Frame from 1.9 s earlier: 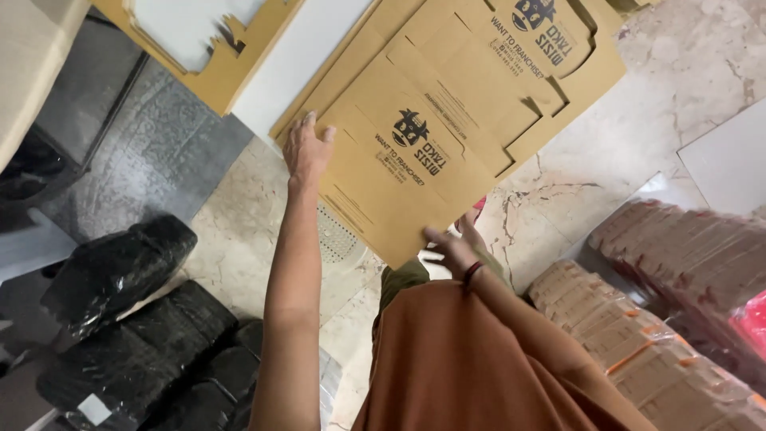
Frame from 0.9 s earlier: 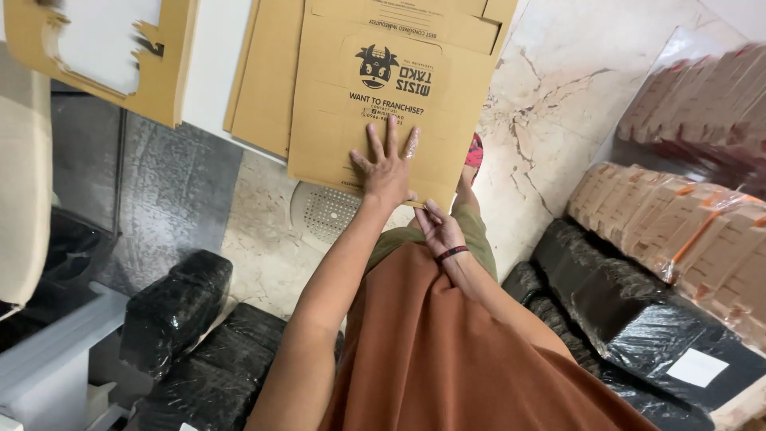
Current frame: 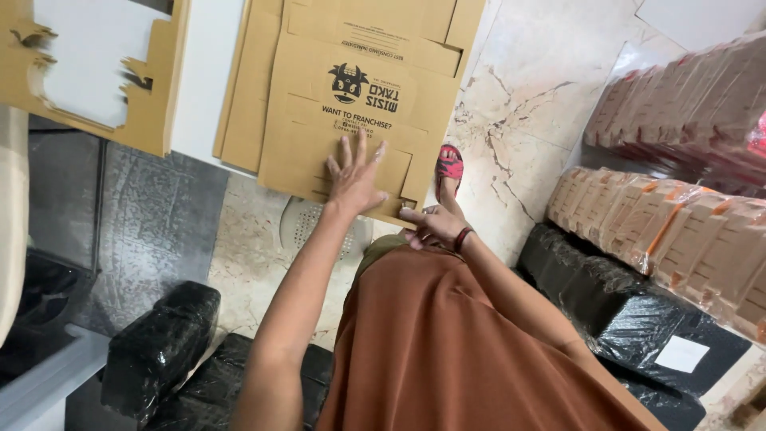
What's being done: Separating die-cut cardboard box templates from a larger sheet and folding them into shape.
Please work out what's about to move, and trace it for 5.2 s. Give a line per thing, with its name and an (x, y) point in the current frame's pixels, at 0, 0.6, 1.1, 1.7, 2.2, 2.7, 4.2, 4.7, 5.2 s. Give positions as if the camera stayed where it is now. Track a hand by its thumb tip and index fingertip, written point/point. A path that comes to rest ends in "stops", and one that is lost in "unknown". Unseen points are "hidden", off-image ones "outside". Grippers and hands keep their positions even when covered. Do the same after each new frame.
stack of printed die-cut cardboard sheets: (369, 66) (363, 63) (363, 57) (364, 52) (367, 52) (365, 45) (371, 35) (373, 41) (372, 44)
left hand: (386, 197)/(384, 145) (389, 203)/(386, 144) (389, 187)/(382, 122) (384, 186)/(382, 123) (380, 183)/(383, 124) (376, 174)/(381, 125) (385, 154)/(392, 87) (395, 140)/(391, 81) (401, 138)/(391, 83)
right hand: (402, 213)/(411, 220) (386, 215)/(400, 226) (397, 177)/(410, 199) (393, 185)/(404, 201) (399, 163)/(396, 185) (405, 155)/(410, 174) (403, 127)/(403, 143) (407, 134)/(410, 147) (408, 136)/(409, 146)

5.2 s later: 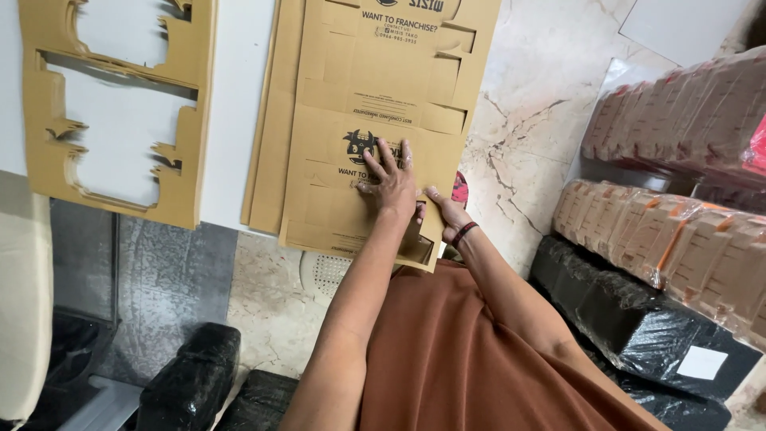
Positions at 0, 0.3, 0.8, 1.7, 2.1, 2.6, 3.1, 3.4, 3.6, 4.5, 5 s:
stack of printed die-cut cardboard sheets: (383, 108) (386, 110) (385, 109) (385, 110) (385, 111) (387, 106) (389, 105) (392, 99) (402, 108) (544, 4) (371, 148)
left hand: (418, 192)/(404, 144) (421, 192)/(405, 144) (415, 183)/(405, 145) (421, 188)/(407, 145) (404, 194)/(418, 161) (391, 204)/(403, 164) (340, 98)/(301, 85) (336, 71)/(290, 71) (337, 77)/(300, 80) (459, 191)/(435, 195) (437, 188)/(436, 183)
right hand: (423, 187)/(424, 194) (423, 189)/(425, 195) (431, 182)/(435, 195) (426, 181)/(431, 191) (419, 174)/(429, 177) (410, 169)/(415, 166) (452, 111)/(442, 128) (451, 123)/(443, 129) (460, 129)/(450, 136) outside (306, 121)/(298, 100)

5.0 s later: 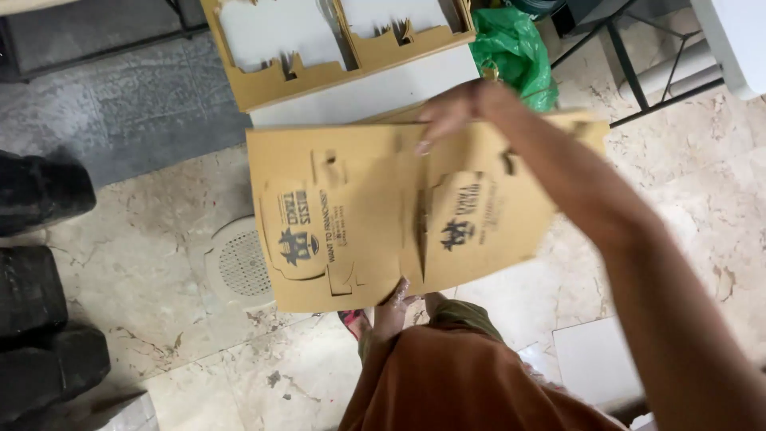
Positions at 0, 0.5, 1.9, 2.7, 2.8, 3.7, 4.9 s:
stack of printed die-cut cardboard sheets: (413, 210) (395, 199) (392, 203) (398, 193) (398, 194) (410, 190) (413, 191)
left hand: (409, 280)/(407, 277) (406, 264)/(404, 263) (506, 202)/(485, 170) (518, 217)/(488, 172) (507, 219)/(486, 175) (503, 219)/(496, 179) (458, 229)/(486, 197)
right hand: (421, 152)/(420, 141) (492, 166)/(503, 152) (517, 213)/(522, 215) (528, 233)/(533, 240) (531, 234)/(540, 242) (509, 228)/(502, 246) (480, 232)/(468, 244)

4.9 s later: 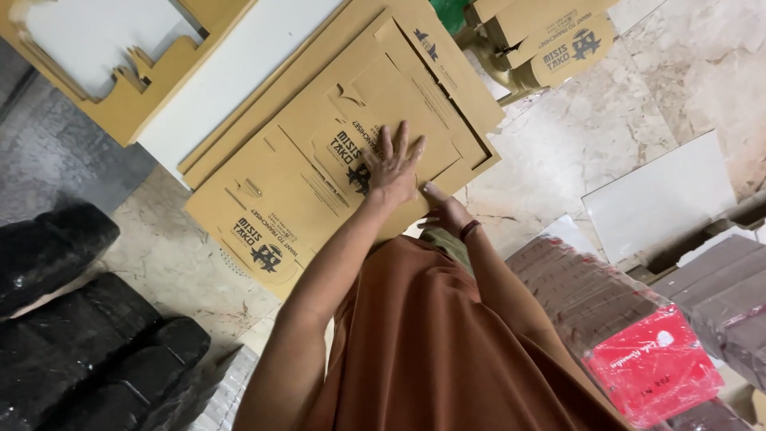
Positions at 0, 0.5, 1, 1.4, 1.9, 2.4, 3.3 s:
left hand: (404, 183)/(423, 136) (407, 189)/(427, 139) (401, 174)/(431, 138) (403, 174)/(433, 142) (391, 192)/(390, 143) (387, 188)/(393, 142) (353, 172)/(384, 151)
right hand: (423, 183)/(425, 189) (427, 193)/(424, 203) (417, 183)/(422, 185) (418, 198)/(419, 200) (405, 193)/(423, 196) (403, 203)/(408, 215) (406, 216)/(405, 216)

